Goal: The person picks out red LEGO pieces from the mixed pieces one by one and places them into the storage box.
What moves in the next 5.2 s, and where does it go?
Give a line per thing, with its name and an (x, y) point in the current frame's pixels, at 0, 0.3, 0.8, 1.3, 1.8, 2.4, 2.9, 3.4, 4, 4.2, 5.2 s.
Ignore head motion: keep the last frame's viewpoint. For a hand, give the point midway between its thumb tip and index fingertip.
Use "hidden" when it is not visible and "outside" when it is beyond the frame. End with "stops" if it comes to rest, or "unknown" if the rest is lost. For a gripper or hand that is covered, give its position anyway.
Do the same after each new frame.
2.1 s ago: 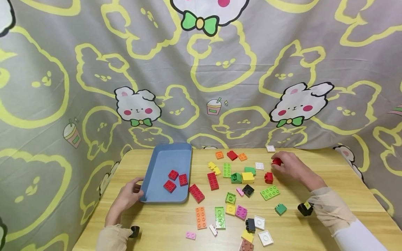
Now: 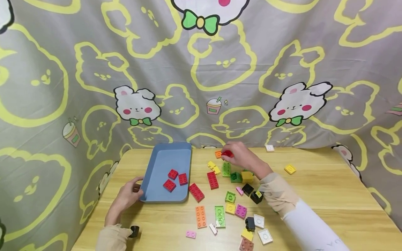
small red LEGO brick: (227, 153) (214, 155) (196, 157) (180, 158) (176, 161) (179, 163) stops
right hand: (222, 158) (210, 158) (191, 160) (175, 161) (171, 162) (173, 160) (189, 155) (208, 156) (247, 157) (254, 161) (264, 182)

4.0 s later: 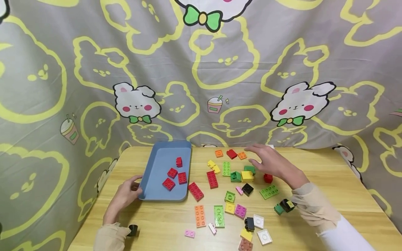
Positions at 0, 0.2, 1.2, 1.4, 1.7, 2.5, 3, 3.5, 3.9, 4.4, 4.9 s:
small red LEGO brick: (268, 178) (268, 178) (266, 177) (266, 177) (266, 177) (272, 173) (267, 167) (255, 162) (237, 160) (212, 162) (191, 163)
right hand: (248, 157) (255, 161) (264, 182) (264, 182) (265, 182) (267, 179) (262, 173) (251, 168) (232, 167) (208, 168) (186, 169)

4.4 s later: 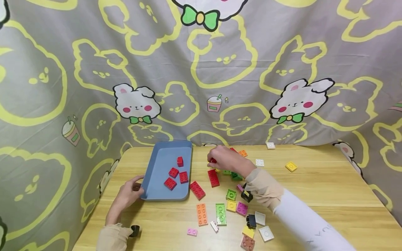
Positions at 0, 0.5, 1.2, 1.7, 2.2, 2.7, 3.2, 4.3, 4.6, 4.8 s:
small red LEGO brick: (213, 161) (192, 163) (167, 166) (157, 169) (159, 181) stops
right hand: (209, 167) (187, 168) (162, 171) (151, 173) (158, 169) (194, 156) (222, 148) (229, 153) stops

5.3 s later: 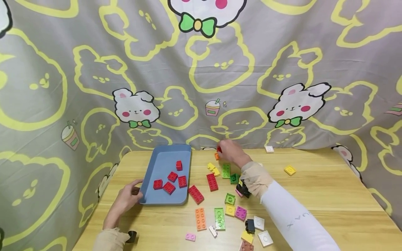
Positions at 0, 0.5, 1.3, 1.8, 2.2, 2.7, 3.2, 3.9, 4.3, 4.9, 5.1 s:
small red LEGO brick: (219, 149) (204, 152) (183, 160) (167, 165) (162, 169) (158, 172) (159, 176) stops
right hand: (219, 153) (204, 155) (183, 163) (167, 167) (162, 171) (157, 174) (159, 169) (190, 177) (193, 187) (192, 195) (191, 194)

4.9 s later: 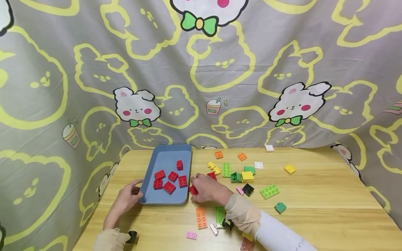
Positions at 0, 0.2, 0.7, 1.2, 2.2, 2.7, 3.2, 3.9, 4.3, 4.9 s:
long red LEGO brick: (194, 191) (194, 191) (194, 191) (197, 184) (180, 163) (174, 162) (167, 163) (170, 167) stops
right hand: (192, 193) (192, 193) (195, 195) (197, 188) (180, 165) (173, 163) (166, 165) (175, 159) (187, 160) (201, 171)

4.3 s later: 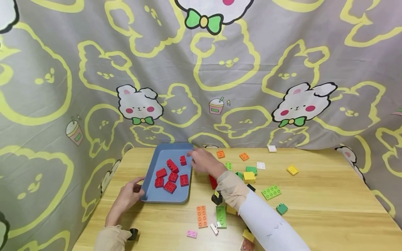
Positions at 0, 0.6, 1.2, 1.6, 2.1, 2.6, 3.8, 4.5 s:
long red LEGO brick: (213, 182) (213, 182) (211, 182) (210, 179) (208, 175) (206, 171) (182, 161) (175, 163)
right hand: (189, 159) (202, 171) (210, 179) (210, 180) (211, 179) (208, 174) (182, 162) (177, 166)

